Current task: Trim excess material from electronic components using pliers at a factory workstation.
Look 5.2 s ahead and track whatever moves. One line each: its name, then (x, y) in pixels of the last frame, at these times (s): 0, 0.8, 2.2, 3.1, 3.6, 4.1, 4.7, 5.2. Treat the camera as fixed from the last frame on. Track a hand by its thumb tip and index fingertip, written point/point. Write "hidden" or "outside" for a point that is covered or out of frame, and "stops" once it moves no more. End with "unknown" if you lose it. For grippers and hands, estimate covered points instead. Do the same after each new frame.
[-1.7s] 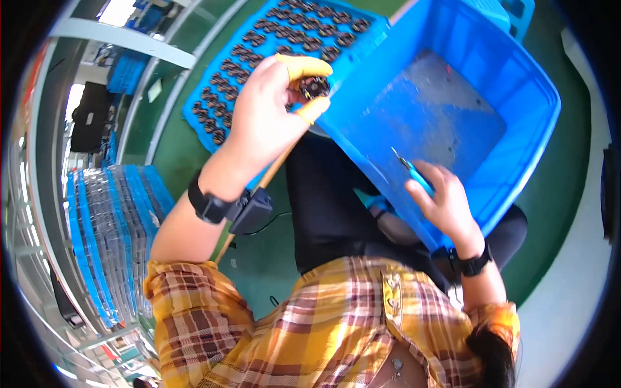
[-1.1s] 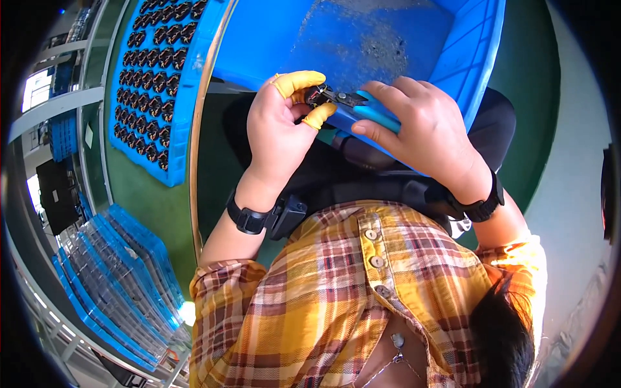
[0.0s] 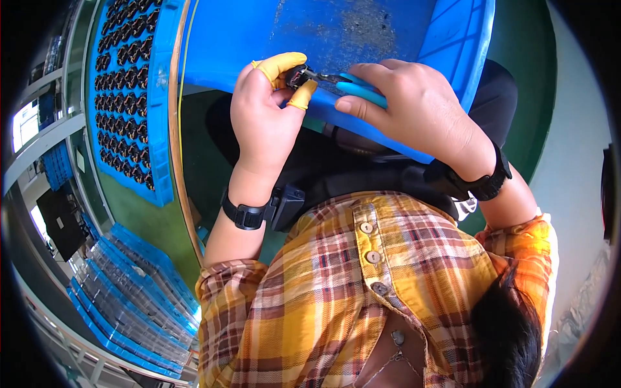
blue-handled cutting pliers: (349, 86) (353, 89) (352, 92) (351, 88) (355, 86) (356, 89) (355, 90) (363, 59)
round black electronic component: (297, 77) (302, 79) (291, 77) (301, 80) (301, 72) (302, 75) (303, 76) (237, 60)
left hand: (314, 85)/(300, 59) (317, 86)/(308, 62) (318, 89)/(288, 51) (317, 85)/(314, 62) (317, 79)/(302, 52) (316, 81)/(308, 59) (317, 82)/(311, 60) (246, 65)/(228, 36)
right hand: (339, 105)/(368, 84) (343, 110)/(369, 85) (342, 114)/(357, 89) (343, 109)/(374, 92) (342, 104)/(367, 86) (345, 110)/(369, 89) (344, 107)/(366, 90) (352, 68)/(360, 57)

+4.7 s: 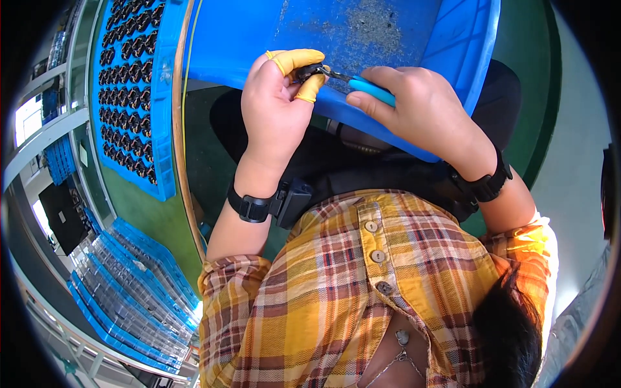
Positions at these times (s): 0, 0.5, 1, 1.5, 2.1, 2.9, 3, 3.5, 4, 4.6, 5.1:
blue-handled cutting pliers: (360, 85) (368, 56) (391, 38) (386, 40) (400, 41) (388, 60) (390, 63) (391, 65) (386, 58) stops
round black electronic component: (308, 72) (242, 54) (132, 35) (147, 31) hidden hidden hidden hidden hidden hidden hidden
round black electronic component: hidden hidden (152, 27) (152, 27) (155, 25) (332, 52) (340, 54) (343, 59) (341, 53) (342, 49) (334, 44)
left hand: (322, 77)/(316, 55) (251, 60)/(233, 31) (140, 27)/(128, 32) (141, 32)/(134, 28) (168, 27)/(155, 19) (351, 68)/(336, 30) (356, 70)/(344, 34) (353, 75)/(350, 42) (345, 68)/(345, 36) (354, 64)/(342, 37) (347, 59)/(333, 29)
right hand: (349, 102)/(371, 86) (357, 64)/(364, 54) (381, 47)/(386, 37) (377, 49)/(382, 37) (391, 52)/(393, 37) (385, 85)/(393, 54) (388, 86)/(398, 56) (389, 85)/(406, 58) (382, 77)/(404, 59) (378, 79)/(395, 63) (376, 78)/(392, 64)

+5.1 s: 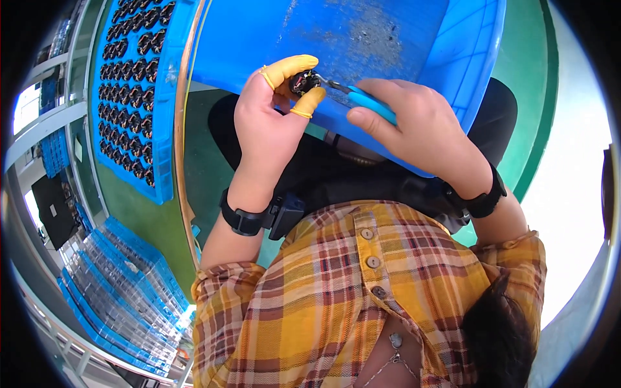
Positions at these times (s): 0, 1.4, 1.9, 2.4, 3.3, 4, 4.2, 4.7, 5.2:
left hand: (321, 95)/(308, 62) (322, 98)/(325, 76) (319, 100)/(319, 76) (333, 101)/(308, 73) (332, 98)/(303, 74) (332, 100)/(312, 78) (333, 97)/(312, 73) (309, 90)/(304, 67) (312, 100)/(307, 70)
right hand: (347, 121)/(367, 102) (351, 128)/(381, 109) (346, 121)/(374, 109) (344, 122)/(368, 113) (346, 122)/(366, 120) (344, 123)/(364, 119) (345, 120)/(361, 109) (347, 123)/(360, 100) (352, 122)/(368, 86)

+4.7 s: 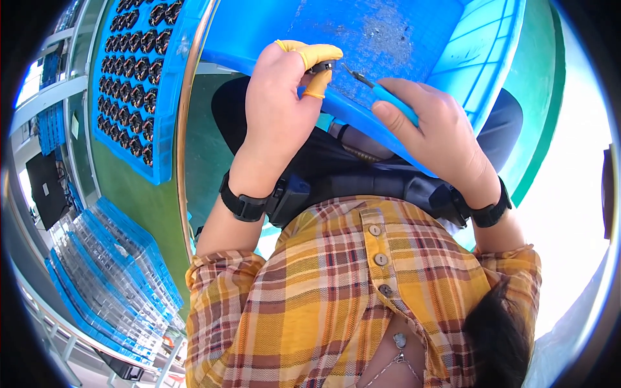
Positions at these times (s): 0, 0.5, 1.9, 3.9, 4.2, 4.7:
blue-handled cutting pliers: (381, 93) (385, 89) (385, 94) (369, 72) (369, 70) (373, 78)
round black electronic component: (319, 67) (328, 72) (330, 69) (155, 19) (160, 15) hidden
left hand: (330, 75)/(330, 51) (333, 85)/(331, 54) (333, 79)/(339, 53) (148, 15)/(148, 7) (159, 24)/(158, 8) (175, 17)/(168, 1)
right hand: (370, 111)/(382, 91) (373, 112)/(391, 78) (373, 114)/(386, 95) (360, 88)/(365, 64) (358, 88)/(363, 60) (358, 94)/(365, 64)

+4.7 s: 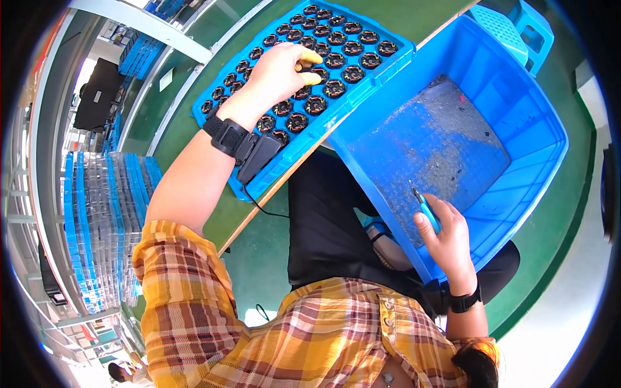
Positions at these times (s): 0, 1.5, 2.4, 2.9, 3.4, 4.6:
blue-handled cutting pliers: (426, 209) (429, 230) (435, 229) (433, 228) (432, 229) (429, 233)
round black electronic component: (317, 75) (396, 204) (408, 196) (406, 196) (401, 194) (400, 200)
left hand: (318, 78)/(320, 60) (399, 215)/(415, 198) (414, 213)/(421, 186) (412, 212)/(419, 191) (405, 207)/(413, 184) (403, 205)/(418, 195)
right hand: (412, 216)/(424, 196) (419, 242)/(441, 230) (423, 238)/(437, 231) (420, 239)/(442, 232) (419, 240)/(440, 229) (417, 243)/(434, 239)

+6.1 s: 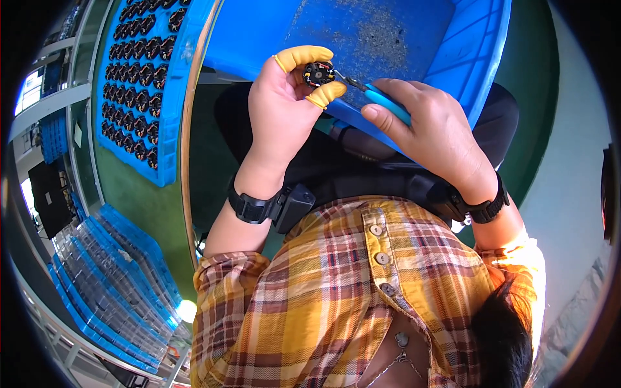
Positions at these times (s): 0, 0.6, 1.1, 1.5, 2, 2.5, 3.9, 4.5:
blue-handled cutting pliers: (375, 95) (375, 98) (375, 91) (375, 93) (373, 96) (373, 98) (373, 106) (365, 17)
round black electronic component: (318, 74) (324, 82) (322, 69) (324, 74) (321, 77) (320, 79) (320, 84) (260, 58)
left hand: (344, 87)/(321, 53) (340, 91)/(333, 68) (346, 84)/(322, 49) (347, 87)/(325, 53) (345, 85)/(327, 64) (337, 85)/(331, 66) (338, 91)/(329, 72) (283, 69)/(256, 39)
right hand: (363, 114)/(379, 93) (364, 114)/(390, 105) (363, 102)/(380, 94) (362, 107)/(382, 100) (362, 111)/(382, 105) (361, 111)/(380, 105) (360, 122)/(382, 112) (354, 24)/(355, 30)

